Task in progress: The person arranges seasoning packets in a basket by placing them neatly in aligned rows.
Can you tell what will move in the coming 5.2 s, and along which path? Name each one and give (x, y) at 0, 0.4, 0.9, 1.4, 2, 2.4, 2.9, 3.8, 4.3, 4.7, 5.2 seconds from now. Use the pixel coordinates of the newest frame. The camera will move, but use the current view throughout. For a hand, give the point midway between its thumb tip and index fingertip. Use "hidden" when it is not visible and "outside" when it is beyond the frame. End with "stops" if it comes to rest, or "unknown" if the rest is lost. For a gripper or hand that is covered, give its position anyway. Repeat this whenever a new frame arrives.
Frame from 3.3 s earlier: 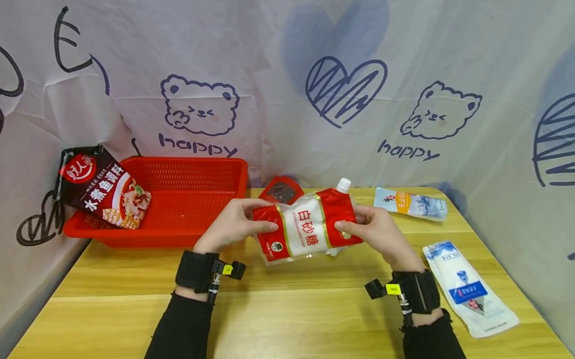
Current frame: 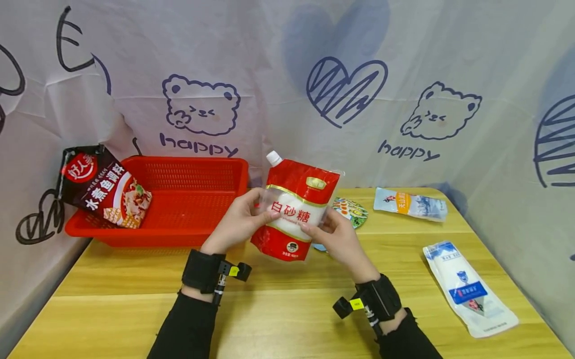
red and white sugar pouch with spout: (293, 209) (295, 218) (293, 233) (291, 249) (282, 256) (266, 239) (216, 193) (163, 179) (144, 186) (136, 187) (139, 190)
left hand: (277, 206) (275, 205) (270, 200) (279, 212) (278, 218) (258, 206) (200, 159) (157, 144) (138, 153) (126, 156) (132, 162)
right hand: (302, 213) (305, 219) (306, 229) (301, 242) (293, 244) (284, 228) (269, 207) (240, 212) stops

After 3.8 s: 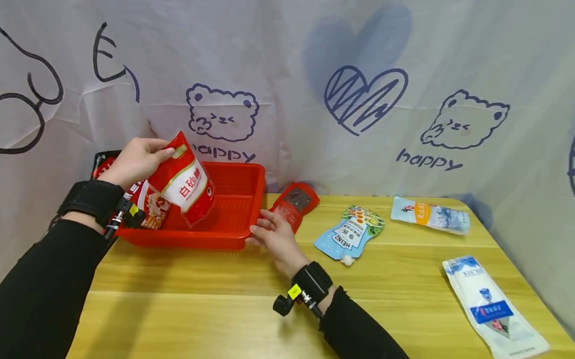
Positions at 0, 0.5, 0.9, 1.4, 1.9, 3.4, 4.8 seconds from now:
red and white sugar pouch with spout: (184, 182) (166, 188) (158, 190) stops
left hand: (179, 149) (162, 157) (150, 160) (156, 165) (162, 150) (256, 222) (258, 221)
right hand: (255, 216) (255, 217) (256, 217) (256, 217) (255, 217) (293, 219) (305, 195)

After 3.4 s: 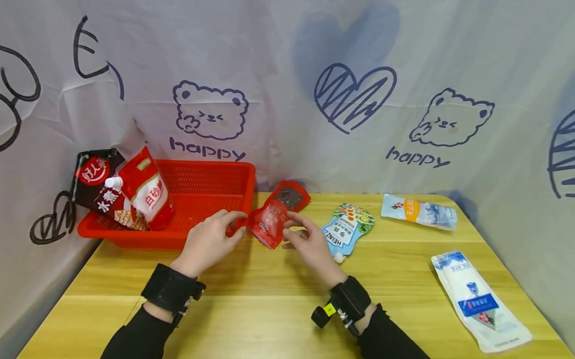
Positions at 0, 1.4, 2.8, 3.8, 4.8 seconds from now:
red dried chili packet with clear window: (278, 213) (282, 216) (302, 238) (293, 248) (290, 249)
left hand: (246, 222) (249, 220) (248, 220) (287, 212) (290, 216)
right hand: (284, 218) (297, 193) (317, 205) (304, 213) (308, 209)

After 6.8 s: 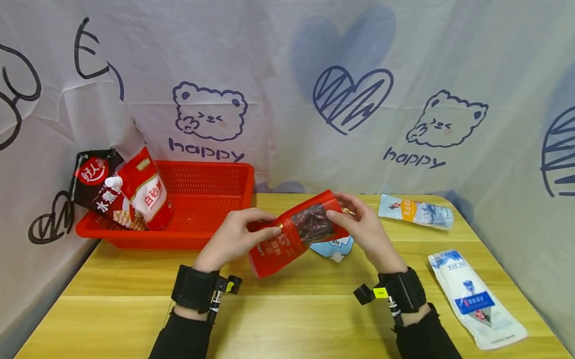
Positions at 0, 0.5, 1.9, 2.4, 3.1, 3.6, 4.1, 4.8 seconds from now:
red dried chili packet with clear window: (296, 233) (296, 255) (295, 224) (292, 227) (276, 220) (233, 188) (202, 164) (179, 178)
left hand: (279, 224) (284, 242) (266, 199) (266, 205) (253, 197) (215, 167) (191, 142) (176, 158)
right hand: (326, 202) (313, 230) (316, 222) (313, 225) (301, 214) (279, 211) (249, 209) (244, 210)

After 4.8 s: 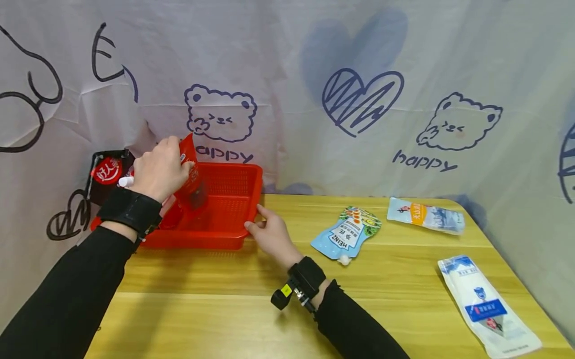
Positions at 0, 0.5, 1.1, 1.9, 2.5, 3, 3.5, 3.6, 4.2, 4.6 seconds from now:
red dried chili packet with clear window: (190, 179) (186, 193) (188, 193) (186, 197) (176, 189) stops
left hand: (187, 159) (185, 173) (181, 173) (181, 163) (214, 189) (244, 214) (252, 220) stops
right hand: (252, 211) (252, 211) (253, 211) (252, 211) (256, 213) (264, 222) (289, 211) (299, 207) (368, 199) (371, 214)

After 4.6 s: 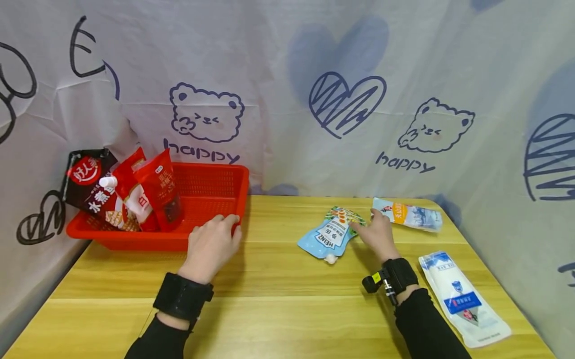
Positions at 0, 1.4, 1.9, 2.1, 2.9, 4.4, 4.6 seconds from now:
light blue Heinz salad dressing pouch: (332, 232) (329, 230) (323, 222) (320, 224) (307, 225) (287, 245) (286, 237)
left hand: (240, 222) (240, 222) (239, 222) (240, 221) (259, 204) (277, 214) (271, 206)
right hand: (357, 214) (348, 215) (341, 206) (337, 206) (322, 205) (290, 221) (291, 219)

